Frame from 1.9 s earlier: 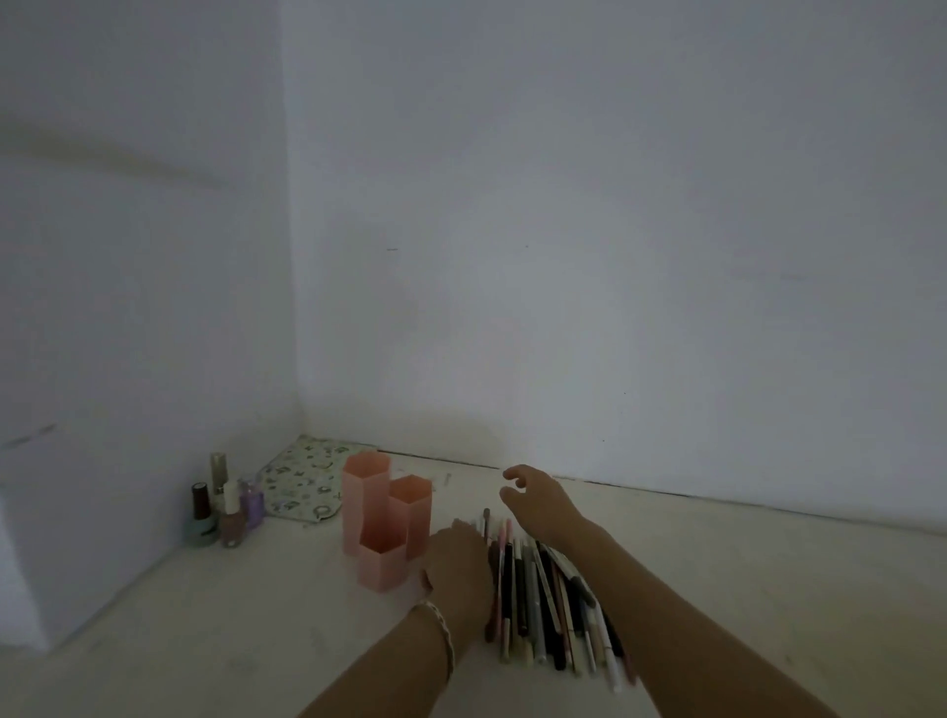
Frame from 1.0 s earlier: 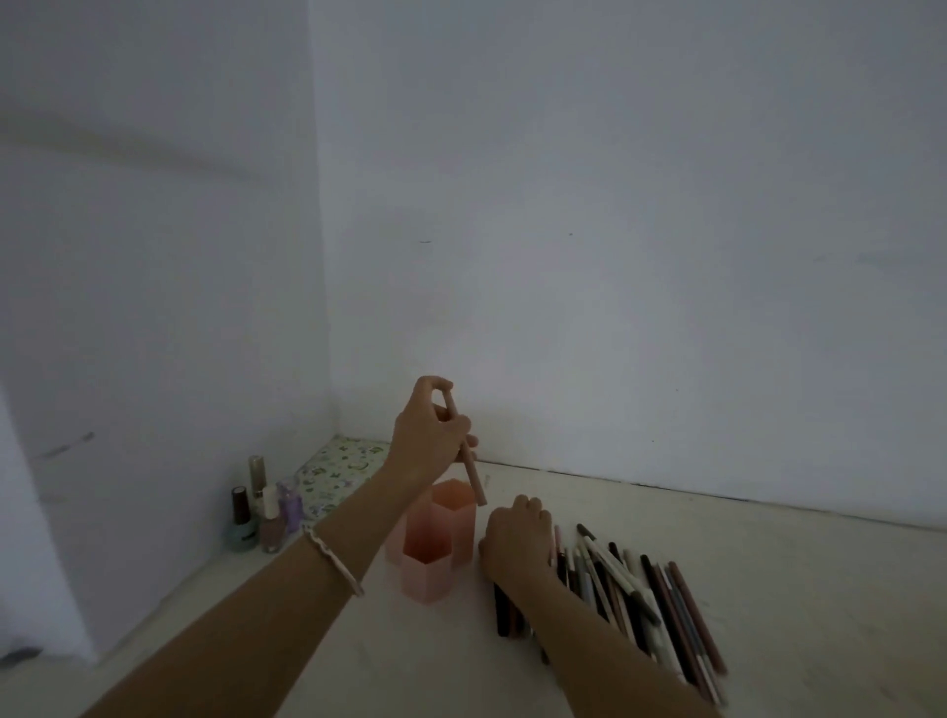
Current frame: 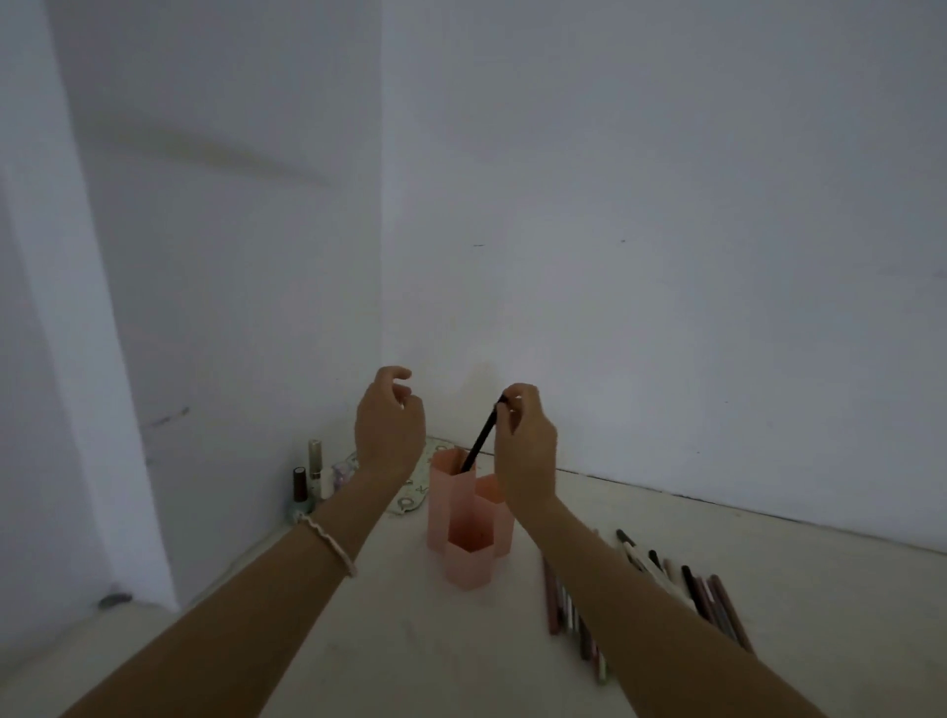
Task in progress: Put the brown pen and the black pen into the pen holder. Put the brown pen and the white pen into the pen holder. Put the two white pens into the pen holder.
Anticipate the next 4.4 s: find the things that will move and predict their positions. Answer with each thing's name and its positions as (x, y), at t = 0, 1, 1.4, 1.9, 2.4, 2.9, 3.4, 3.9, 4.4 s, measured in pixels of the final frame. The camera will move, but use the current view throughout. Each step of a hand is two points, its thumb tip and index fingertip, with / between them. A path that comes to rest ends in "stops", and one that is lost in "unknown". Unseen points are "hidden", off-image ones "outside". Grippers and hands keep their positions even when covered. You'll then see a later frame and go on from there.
black pen: (482, 437) (436, 461) (436, 461) (436, 461) (436, 461) (436, 461) (436, 461) (436, 461) hidden
brown pen: (552, 600) (552, 600) (540, 458) (436, 403) (459, 456) (459, 456) (459, 456) hidden hidden
slim white pen: hidden hidden hidden (590, 440) (496, 415) (430, 446) (430, 446) (430, 446) hidden
white pen with dark tip: hidden hidden (532, 568) (532, 568) (532, 568) (532, 568) (533, 500) (535, 427) (455, 379)
left hand: (406, 399)/(409, 375) (562, 521)/(543, 484) (535, 437)/(529, 396) (429, 387)/(408, 348) (414, 398)/(421, 377) (532, 520)/(528, 516) (535, 548)/(536, 550) (536, 448)/(501, 357) (462, 383)/(419, 329)
right hand: (507, 407)/(501, 406) (606, 483)/(597, 477) (560, 530)/(576, 541) (615, 408)/(613, 415) (512, 391)/(519, 365) (583, 455)/(576, 438) (591, 482)/(581, 463) (530, 545)/(539, 530) (566, 492)/(592, 438)

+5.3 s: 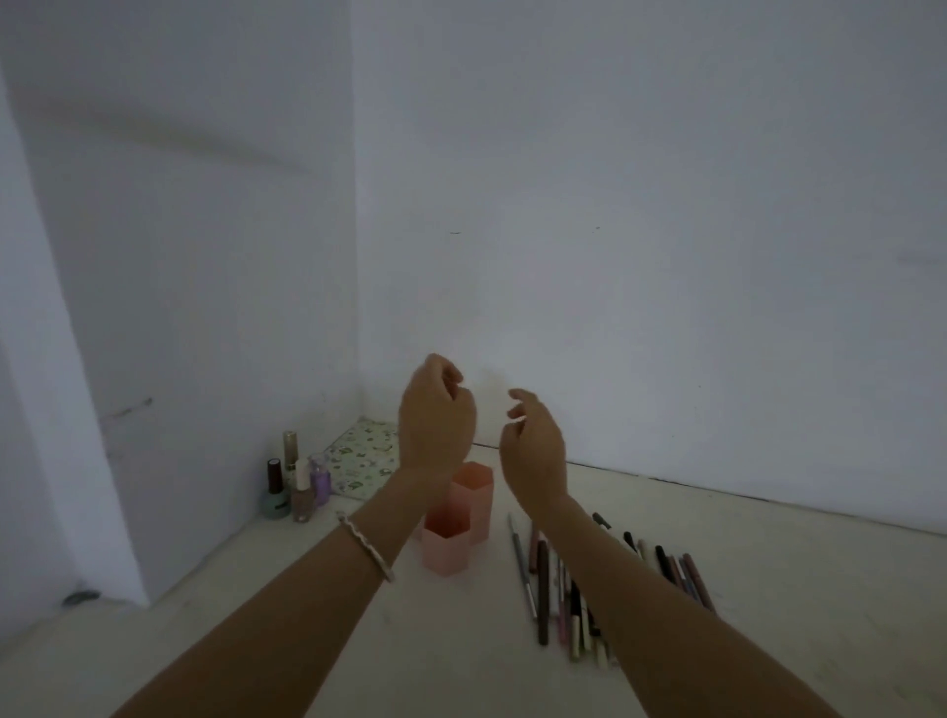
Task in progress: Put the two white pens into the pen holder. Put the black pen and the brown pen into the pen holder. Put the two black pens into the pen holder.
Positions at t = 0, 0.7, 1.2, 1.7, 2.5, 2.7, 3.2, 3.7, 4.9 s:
thin dark gray and silver pen: (522, 565) (526, 488) (443, 375) hidden hidden hidden hidden hidden hidden
reddish brown pen: (533, 548) (533, 548) (533, 455) (480, 403) hidden hidden hidden hidden hidden
matte black pen: (543, 592) (543, 592) (543, 592) (543, 592) (543, 592) (544, 608) (543, 490) (443, 395) hidden
left hand: (454, 391)/(462, 383) (534, 452)/(520, 411) (448, 374)/(417, 306) (404, 395)/(411, 378) (549, 546)/(537, 543) (554, 554)/(534, 539) (538, 460)/(533, 427) (434, 373)/(423, 338) (552, 538)/(541, 533)
right hand: (519, 428)/(509, 392) (545, 488)/(546, 477) (539, 427)/(555, 395) (494, 380)/(499, 366) (579, 455)/(562, 450) (591, 467)/(575, 463) (561, 539)/(583, 546) (587, 393)/(581, 395) (606, 447)/(589, 438)

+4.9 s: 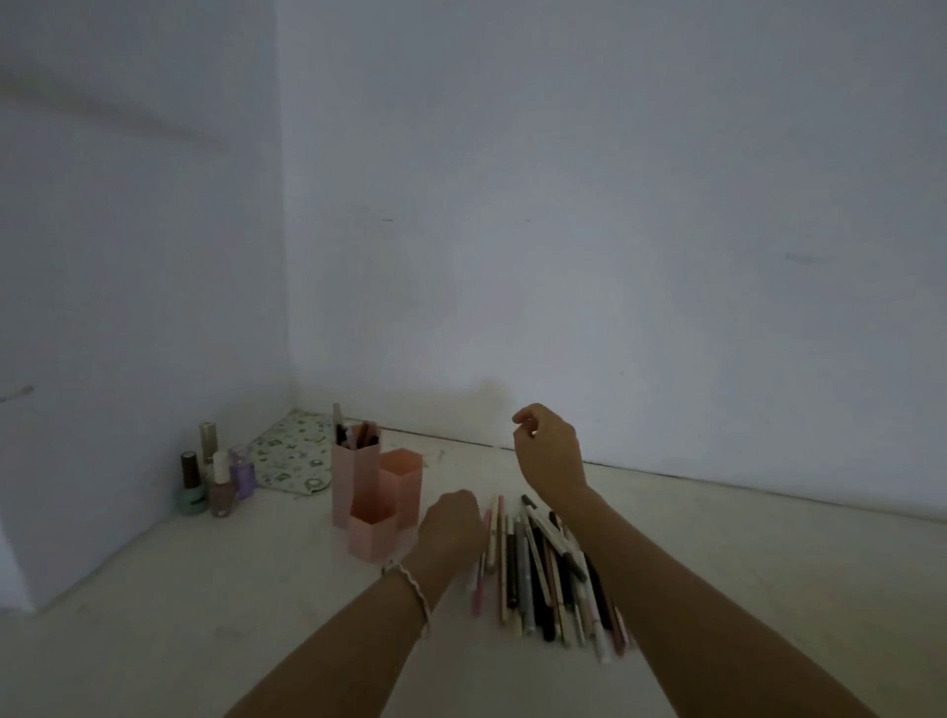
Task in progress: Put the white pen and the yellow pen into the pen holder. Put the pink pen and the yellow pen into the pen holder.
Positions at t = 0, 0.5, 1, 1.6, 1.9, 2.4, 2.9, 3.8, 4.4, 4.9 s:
short white pen: (475, 574) (466, 449) (431, 430) hidden hidden hidden hidden hidden hidden hidden
yellow pen: (493, 533) (493, 533) (469, 506) (450, 383) (376, 392) hidden hidden hidden hidden hidden
pink pen: (481, 570) (481, 570) (481, 570) (481, 570) (481, 570) (481, 570) (465, 554) (356, 360) hidden hidden
tan yellow pen: (502, 563) (502, 563) (502, 563) (502, 563) (502, 563) (502, 563) (502, 563) (472, 472) (385, 385) hidden
left hand: (479, 520)/(469, 517) (471, 439)/(450, 392) (434, 409)/(427, 368) (347, 404)/(348, 393) (311, 382)/(320, 365) (462, 473)/(460, 473) (474, 511)/(451, 471) (363, 351)/(331, 293) (306, 384)/(312, 359) (459, 454)/(464, 446)
right hand: (529, 431)/(514, 423) (492, 497)/(502, 506) (471, 503)/(480, 512) (454, 374)/(494, 333) (382, 390)/(399, 349) (489, 409)/(481, 392) (508, 484)/(515, 500) (476, 421)/(483, 436) (418, 357)/(422, 336) (497, 402)/(486, 391)

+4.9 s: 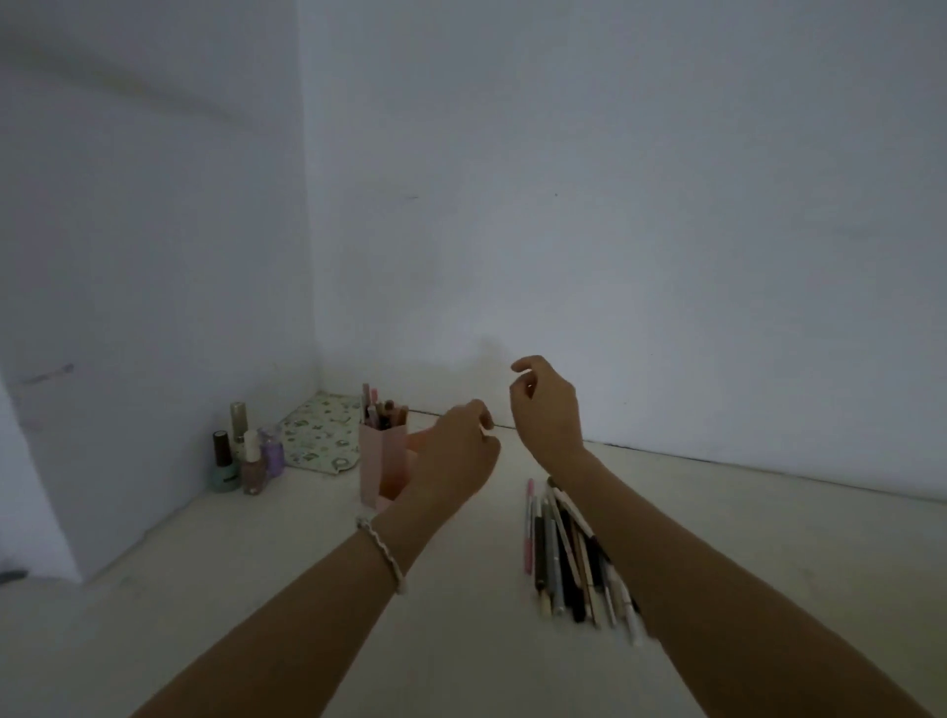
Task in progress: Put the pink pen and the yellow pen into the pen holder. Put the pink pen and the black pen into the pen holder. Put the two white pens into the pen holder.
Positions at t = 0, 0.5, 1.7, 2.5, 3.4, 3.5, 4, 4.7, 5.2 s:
pink and silver pen: (528, 527) (528, 527) (441, 373) (426, 411) stops
black pen with silver cap: (540, 548) (540, 548) (518, 441) (449, 406) (426, 434) (426, 434) (426, 434) hidden hidden
white patterned pen: hidden hidden (497, 538) (497, 538) (502, 576) (501, 544) (495, 465) hidden hidden
white pen with dark end: hidden hidden hidden hidden hidden hidden hidden (531, 407) (439, 438)
left hand: (486, 435)/(490, 427) (519, 493)/(514, 497) (444, 367)/(419, 310) (365, 337)/(374, 308) (508, 518)/(505, 505) (518, 500)/(507, 482) (497, 421)/(476, 361) (427, 401)/(435, 373) (423, 379)/(434, 348)
right hand: (524, 382)/(513, 371) (586, 436)/(568, 432) (524, 397)/(531, 413) (468, 379)/(471, 371) (582, 441)/(568, 436) (584, 458)/(572, 456) (566, 508)/(577, 505) (535, 393)/(544, 361) (446, 415)/(449, 398)

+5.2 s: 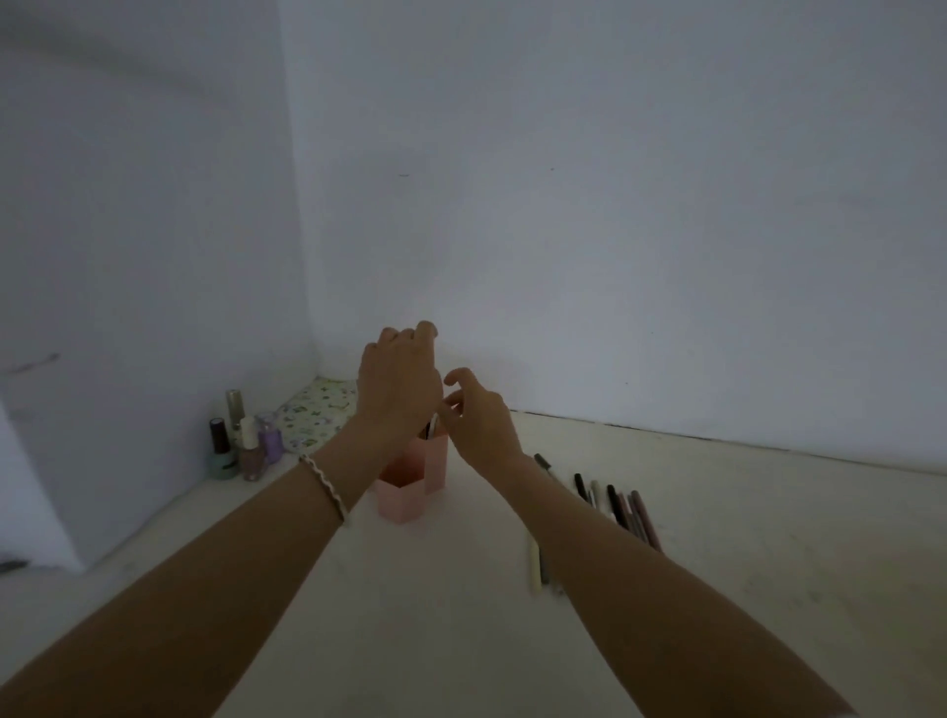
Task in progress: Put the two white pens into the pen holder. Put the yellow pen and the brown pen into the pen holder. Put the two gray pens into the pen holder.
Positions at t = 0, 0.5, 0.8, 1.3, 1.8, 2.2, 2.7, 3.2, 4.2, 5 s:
pale yellow pen: (533, 563) (533, 563) (522, 485) (491, 405) (471, 395) (431, 355) (423, 409) stops
slim beige-brown pen: hidden (559, 520) (559, 520) (559, 520) (539, 487) (524, 387) (458, 385) (449, 406) stops
dark gray pen: (551, 541) (551, 541) (551, 541) (551, 541) (551, 541) (551, 541) (551, 541) (551, 541) (433, 360) hidden
light gray pen: (556, 549) (556, 549) (556, 549) (556, 549) (556, 549) (556, 549) (556, 549) (556, 549) (516, 417) (455, 424)
left hand: (420, 361)/(431, 329) (535, 506)/(522, 496) (527, 458)/(511, 432) (492, 380)/(484, 339) (470, 372)/(456, 324) (430, 368)/(429, 336) (390, 367)/(395, 324) (502, 484)/(501, 480) (424, 333)/(419, 301) (441, 366)/(452, 356)
right hand: (444, 397)/(447, 380) (593, 410)/(578, 402) (563, 454)/(565, 450) (541, 484)/(548, 479) (529, 466)/(538, 467) (530, 370)/(531, 370) (466, 374)/(474, 338) (566, 388)/(554, 374) (536, 379)/(537, 372) (484, 390)/(479, 378)

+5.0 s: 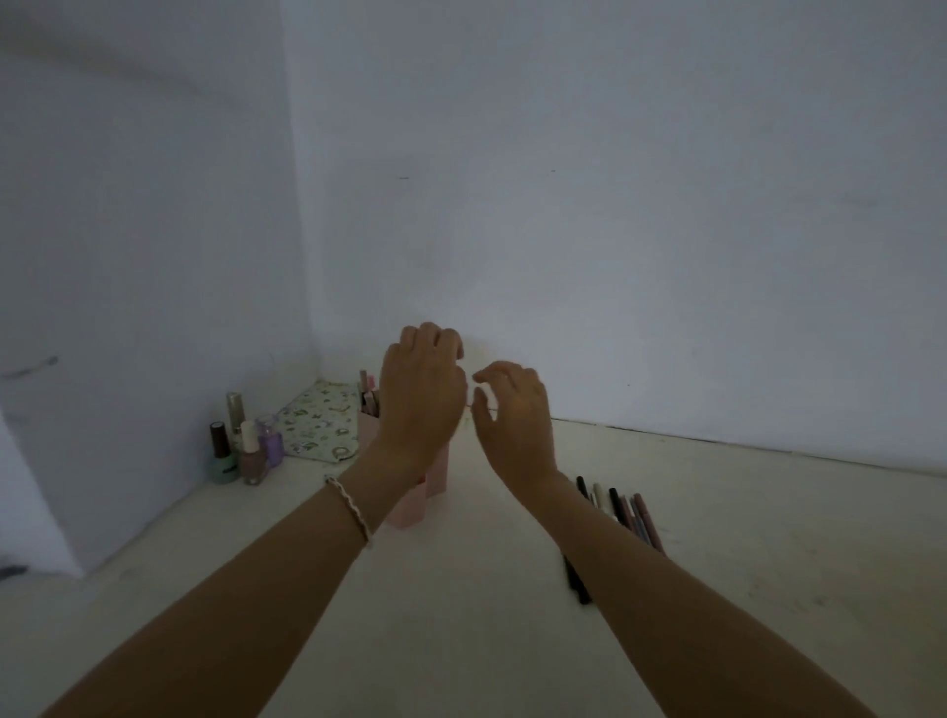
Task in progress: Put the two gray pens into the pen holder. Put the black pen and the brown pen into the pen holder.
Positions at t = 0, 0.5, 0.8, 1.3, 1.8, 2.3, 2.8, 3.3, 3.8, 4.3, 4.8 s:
light gray pen: (457, 427) (428, 431) stops
thin black pen: (571, 543) (571, 543) (548, 557) (492, 377) (464, 384) (444, 389) (429, 393) stops
beige pen with dark brown cap: (593, 490) (593, 490) (593, 490) (574, 413) (503, 370) hidden hidden hidden hidden hidden hidden
thick black pen: (579, 555) (579, 555) (579, 555) (579, 555) (579, 555) (579, 555) (564, 566) (520, 482) (435, 354) (430, 400) (430, 400)
brown pen with silver tip: hidden (590, 560) (590, 560) (590, 560) (590, 560) (590, 560) (590, 560) (578, 553) (537, 418) (466, 371) (458, 393)
left hand: (441, 370)/(452, 359) (556, 492)/(548, 483) (550, 491)/(545, 476) (480, 349)/(481, 309) (405, 365)/(408, 351) (436, 369)/(441, 349) (567, 503)/(558, 494) (522, 451)/(514, 419) (432, 333)/(419, 287) (391, 339)/(396, 322) (507, 415)/(507, 410)
right hand: (484, 394)/(479, 382) (607, 415)/(591, 414) (593, 432)/(578, 429) (554, 420)/(557, 393) (499, 363)/(518, 330) (496, 399)/(484, 371) (623, 425)/(604, 410) (558, 516)/(584, 509) (547, 383)/(555, 373) (480, 354)/(485, 330) (550, 388)/(539, 362)

